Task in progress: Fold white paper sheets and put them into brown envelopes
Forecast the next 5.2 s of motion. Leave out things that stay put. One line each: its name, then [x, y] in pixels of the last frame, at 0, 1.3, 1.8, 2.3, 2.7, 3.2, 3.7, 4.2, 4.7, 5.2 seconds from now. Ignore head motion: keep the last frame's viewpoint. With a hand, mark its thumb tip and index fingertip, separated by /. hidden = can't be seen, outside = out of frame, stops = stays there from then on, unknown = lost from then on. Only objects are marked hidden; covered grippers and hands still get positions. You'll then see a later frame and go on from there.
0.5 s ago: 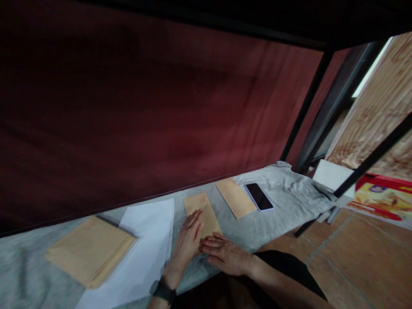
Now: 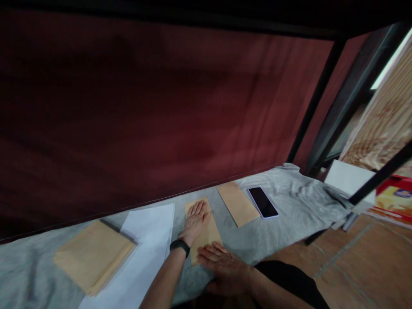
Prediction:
brown envelope: [203, 229] [202, 228] [202, 227] [202, 227] [206, 217] [202, 225] [202, 228] stops
left hand: [208, 214]/[206, 204] [210, 259]/[215, 241] [202, 268]/[203, 249] [197, 248]/[193, 238] [202, 237]/[202, 227] [205, 237]/[201, 231] [196, 242]/[189, 230] [207, 207]/[206, 199] [210, 217]/[210, 206] [211, 236]/[214, 221]
right hand: [206, 295]/[197, 258] [213, 260]/[206, 265] [214, 271]/[208, 251] [214, 270]/[207, 250] [221, 239]/[214, 235] [214, 250]/[208, 262] [212, 258]/[207, 240] [209, 259]/[206, 241] [208, 260]/[207, 242] [219, 252]/[209, 245]

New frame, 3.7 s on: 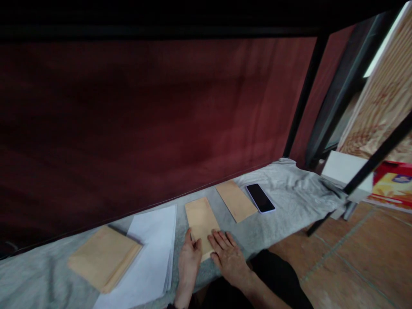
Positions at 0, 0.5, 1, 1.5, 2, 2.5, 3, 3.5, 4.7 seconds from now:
left hand: [198, 240]/[191, 230] [207, 207]/[206, 199] [210, 216]/[210, 206] [212, 234]/[214, 220] [214, 257]/[215, 236] [209, 232]/[210, 221] [209, 216]/[211, 207] [212, 258]/[213, 238] [197, 250]/[204, 237]
right hand: [213, 254]/[208, 238] [211, 255]/[207, 239] [210, 256]/[208, 240] [219, 248]/[210, 242] [225, 242]/[218, 236] [224, 243]/[218, 239] [224, 242]/[219, 239] [226, 239]/[222, 240] [217, 240]/[209, 236]

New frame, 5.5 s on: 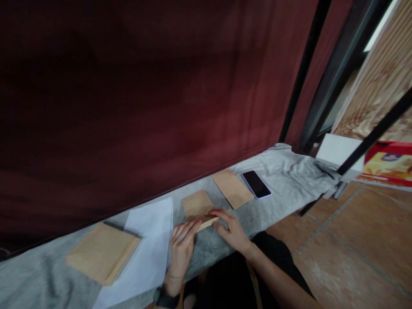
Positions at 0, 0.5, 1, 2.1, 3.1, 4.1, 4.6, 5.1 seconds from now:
left hand: [193, 234]/[202, 222] [200, 237]/[205, 221] [196, 245]/[209, 230] [209, 208]/[210, 197] [227, 253]/[223, 230] [224, 270]/[214, 242] [217, 273]/[209, 247] [203, 259]/[209, 246]
right hand: [216, 224]/[208, 215] [218, 223]/[208, 218] [219, 237]/[209, 230] [220, 233]/[212, 234] [221, 224]/[214, 224] [223, 254]/[215, 235] [228, 252]/[219, 232] [201, 252]/[195, 236]

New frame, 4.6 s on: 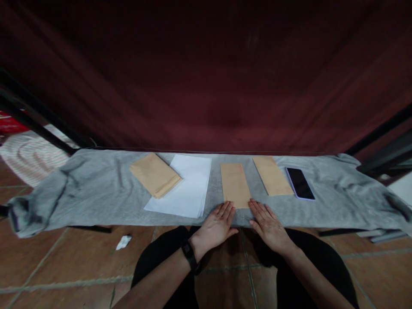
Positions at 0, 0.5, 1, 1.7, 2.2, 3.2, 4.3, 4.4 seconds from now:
brown envelope: [235, 185] [237, 183] [233, 183] [235, 183] [234, 182] [235, 183] [240, 170] [241, 172]
left hand: [238, 231]/[236, 210] [228, 216]/[234, 209] [231, 213]/[236, 210] [238, 214]/[241, 205] [236, 219]/[239, 208] [223, 209]/[230, 205] [245, 193]/[243, 190] [244, 194]/[243, 191]
right hand: [251, 222]/[249, 204] [231, 210]/[227, 196] [232, 187]/[232, 175] [228, 174]/[228, 166] [231, 196]/[227, 184] [245, 214]/[245, 201] [249, 193]/[245, 193] [245, 195]/[239, 196]

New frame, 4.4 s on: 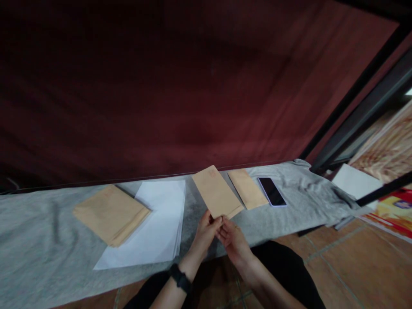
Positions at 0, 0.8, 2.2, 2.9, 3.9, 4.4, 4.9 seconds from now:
brown envelope: [217, 193] [214, 197] [215, 199] [214, 199] [215, 192] [247, 187] [248, 187]
left hand: [223, 218]/[222, 213] [209, 219]/[207, 211] [228, 240]/[215, 216] [221, 235]/[209, 217] [221, 212]/[213, 202] [224, 217]/[221, 215] [226, 220]/[224, 218]
right hand: [224, 219]/[218, 220] [218, 242]/[214, 222] [229, 234]/[230, 215] [228, 232]/[228, 214] [228, 219]/[222, 208] [252, 201]/[255, 208] [254, 199]/[256, 205]

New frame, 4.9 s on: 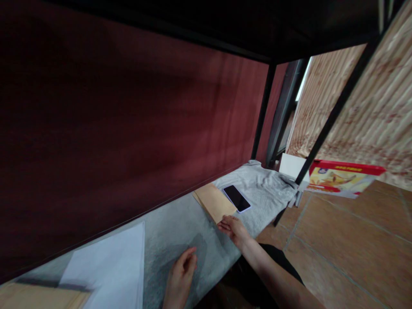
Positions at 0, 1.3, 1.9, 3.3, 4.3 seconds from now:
white paper sheet: [106, 276] [106, 276] outside [180, 257] [181, 257]
left hand: [196, 255]/[197, 251] [136, 290]/[118, 295] [120, 303]/[127, 306] unknown
right hand: [221, 216]/[225, 221] [217, 233]/[216, 233] [211, 238]/[211, 240] [204, 237]/[199, 224] [208, 255]/[205, 236]

